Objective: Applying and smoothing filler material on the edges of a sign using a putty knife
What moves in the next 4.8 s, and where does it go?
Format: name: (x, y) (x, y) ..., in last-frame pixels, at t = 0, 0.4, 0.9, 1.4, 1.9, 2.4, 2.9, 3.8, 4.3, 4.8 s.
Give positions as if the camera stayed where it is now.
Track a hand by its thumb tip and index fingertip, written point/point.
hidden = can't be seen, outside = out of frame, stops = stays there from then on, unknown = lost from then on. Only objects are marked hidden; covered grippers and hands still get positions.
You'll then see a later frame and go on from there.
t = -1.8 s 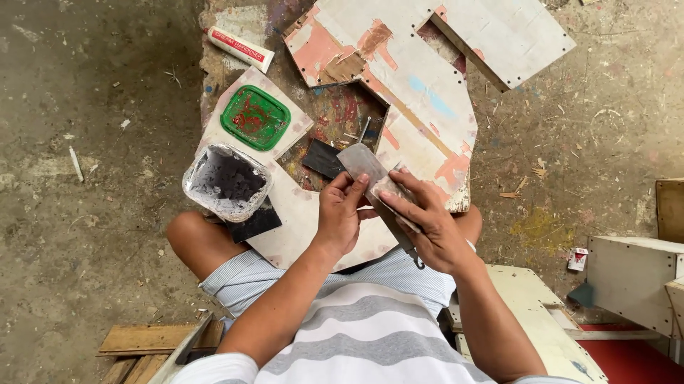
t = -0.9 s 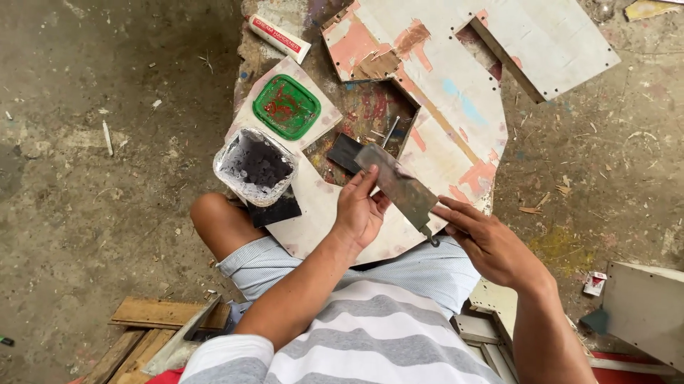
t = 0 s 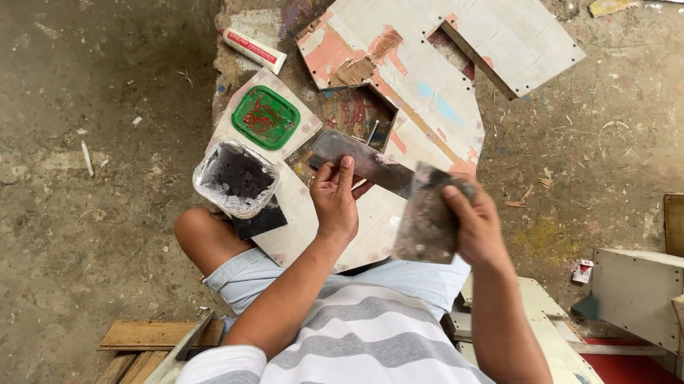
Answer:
long narrow metal putty blade with hooked end: (366, 164) (380, 163) (374, 194) (356, 207) (357, 204) (355, 204) (353, 204) (353, 206) (352, 206) (348, 210)
wide rectangular metal scraper: (430, 215) (421, 216) (472, 195) (408, 94) (400, 67) (404, 73) (407, 68) (384, 88) (391, 79) (388, 91)
left hand: (346, 160)/(349, 169) (371, 167)/(373, 174) (370, 181)/(371, 179) (345, 189)/(354, 184) (347, 187)/(356, 182) (345, 186)/(354, 181) (344, 185)/(352, 181) (345, 185)/(353, 183) (345, 186)/(352, 184) (341, 189)/(347, 186)
right hand: (450, 186)/(442, 179) (439, 186)/(435, 181) (498, 166)/(480, 164) (418, 105)/(393, 87) (402, 73)/(380, 81) (398, 86)/(379, 87) (399, 86)/(379, 89) (390, 89)/(379, 85) (398, 81)/(384, 79) (394, 94)/(381, 93)

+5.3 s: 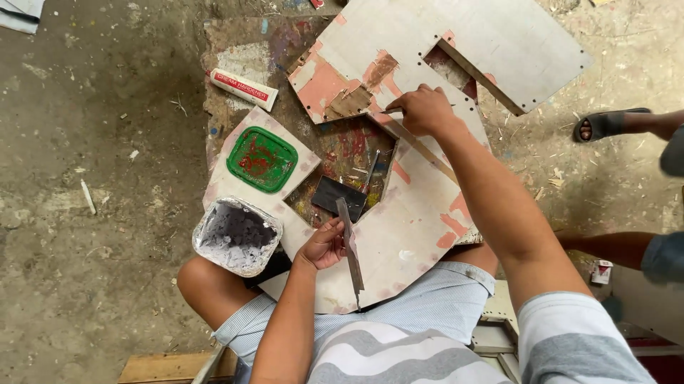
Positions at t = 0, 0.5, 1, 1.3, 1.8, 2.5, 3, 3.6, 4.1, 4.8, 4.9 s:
wide rectangular metal scraper: (398, 110) (394, 97) (411, 105) (493, 88) (495, 108) (494, 121) (507, 108) (492, 108) stops
right hand: (408, 112)/(390, 114) (391, 107)/(375, 113) (410, 117)/(395, 123) (503, 90)/(478, 84) (492, 116)/(474, 104) (481, 134)/(471, 114) (506, 120)/(484, 110) (492, 117)/(471, 111) (503, 118)/(479, 117) (496, 119)/(467, 112) (496, 120)/(468, 113)

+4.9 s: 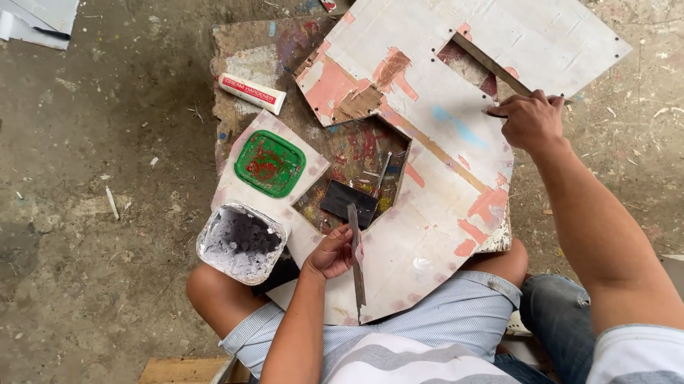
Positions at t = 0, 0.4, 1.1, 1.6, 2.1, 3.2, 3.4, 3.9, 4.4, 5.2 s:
long narrow metal putty blade with hooked end: (357, 255) (357, 254) (357, 255) (357, 254) (355, 256) (343, 259) (342, 258) (341, 257) (416, 248) (407, 235)
wide rectangular metal scraper: (513, 108) (524, 96) (502, 99) (497, 98) (484, 108) (521, 90) (519, 67) (610, 187) (474, 234) (464, 309)
left hand: (352, 234)/(357, 228) (351, 234)/(358, 229) (351, 233)/(358, 228) (351, 233)/(357, 227) (349, 232)/(356, 232) (338, 231)/(346, 233) (339, 229)/(346, 232) (333, 226)/(344, 227) (400, 226)/(400, 229) (383, 213)/(385, 218)
right hand: (518, 117)/(487, 111) (547, 107)/(509, 94) (514, 105)/(495, 98) (515, 109)/(490, 91) (483, 118)/(479, 105) (524, 98)/(496, 94) (506, 75)/(495, 67) (621, 194)/(619, 181) (496, 237)/(481, 227) (466, 269)/(459, 297)

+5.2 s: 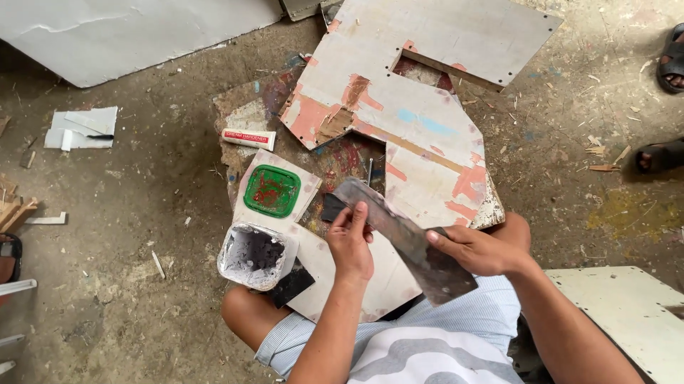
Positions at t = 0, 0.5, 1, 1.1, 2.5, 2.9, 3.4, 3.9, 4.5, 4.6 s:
long narrow metal putty blade with hooked end: (387, 222) (411, 188) (466, 177) (485, 180) (503, 192) (494, 182) (378, 193) (376, 194) (382, 188) (390, 193)
wide rectangular metal scraper: (444, 271) (466, 241) (515, 255) (531, 255) (554, 269) (541, 266) (455, 265) (445, 221) (432, 231) (436, 228)
left hand: (361, 207)/(365, 211) (397, 188)/(391, 193) (384, 152)/(367, 132) (359, 138)/(348, 127) (337, 137)/(340, 130) (371, 156)/(361, 169) (376, 191)/(390, 199) (368, 208)/(374, 209) (388, 202)/(392, 201) (401, 196)/(404, 188)
right hand: (435, 235)/(439, 263) (462, 202)/(432, 215) (522, 195)/(490, 214) (540, 200)/(509, 217) (557, 216)/(530, 225) (541, 213)/(512, 215) (456, 219)/(431, 250) (455, 198)/(451, 196) (438, 200)/(436, 203) (445, 202)/(443, 205)

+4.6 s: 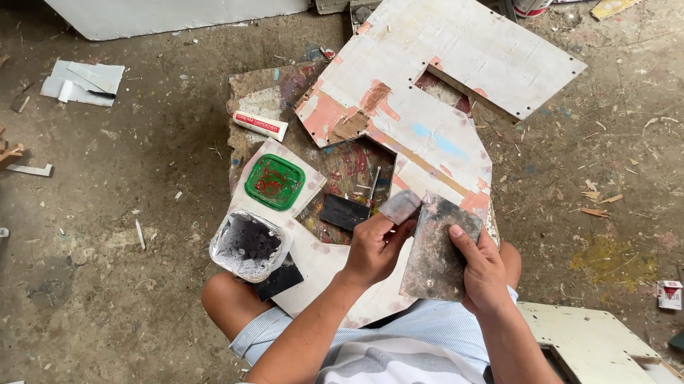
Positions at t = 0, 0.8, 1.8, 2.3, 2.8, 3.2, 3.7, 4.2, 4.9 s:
long narrow metal putty blade with hooked end: (404, 207) (421, 237) (424, 237) (424, 252) (425, 253) (420, 239) (423, 255) (425, 258) (430, 274)
wide rectangular metal scraper: (440, 249) (380, 137) (356, 136) (365, 146) (364, 146) (347, 139) (356, 146) (344, 151) (325, 149)
left hand: (415, 212)/(418, 205) (406, 230)/(411, 229) (414, 230)/(420, 230) (409, 229)/(417, 229) (410, 228)/(418, 229) (409, 229)/(417, 228) (410, 228)/(417, 228) (412, 230)/(420, 228) (416, 231)/(425, 230)
right hand: (454, 224)/(451, 227) (382, 142)/(365, 130) (345, 146)/(335, 146) (341, 160)/(330, 151) (341, 160)/(328, 150) (344, 148)/(332, 147) (344, 158)/(330, 148) (341, 166)/(328, 161) (331, 160)/(331, 150)

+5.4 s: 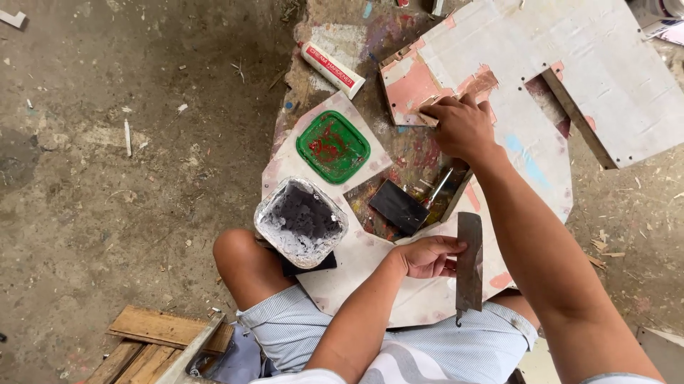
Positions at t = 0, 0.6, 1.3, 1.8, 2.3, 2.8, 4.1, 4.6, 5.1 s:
long narrow metal putty blade with hooked end: (469, 262) (469, 260) (469, 261) (493, 248) (465, 212) (477, 214) (471, 254) (470, 250) (469, 249)
wide rectangular metal scraper: (444, 109) (441, 118) (552, 227) (533, 257) (593, 302) (514, 286) (425, 105) (420, 95) (437, 103)
left hand: (465, 246)/(471, 247) (466, 244)/(471, 244) (458, 245)/(467, 243) (482, 234)/(457, 250) (452, 201)/(446, 212) (472, 220)/(468, 226) (461, 246)/(466, 238) stops
right hand: (440, 123)/(421, 113) (439, 130)/(418, 131) (558, 239)/(556, 211) (551, 258)/(525, 236) (633, 288)/(606, 269) (545, 262)/(535, 258) (433, 109)/(409, 107) (418, 103)/(398, 101) (417, 123)/(398, 115)

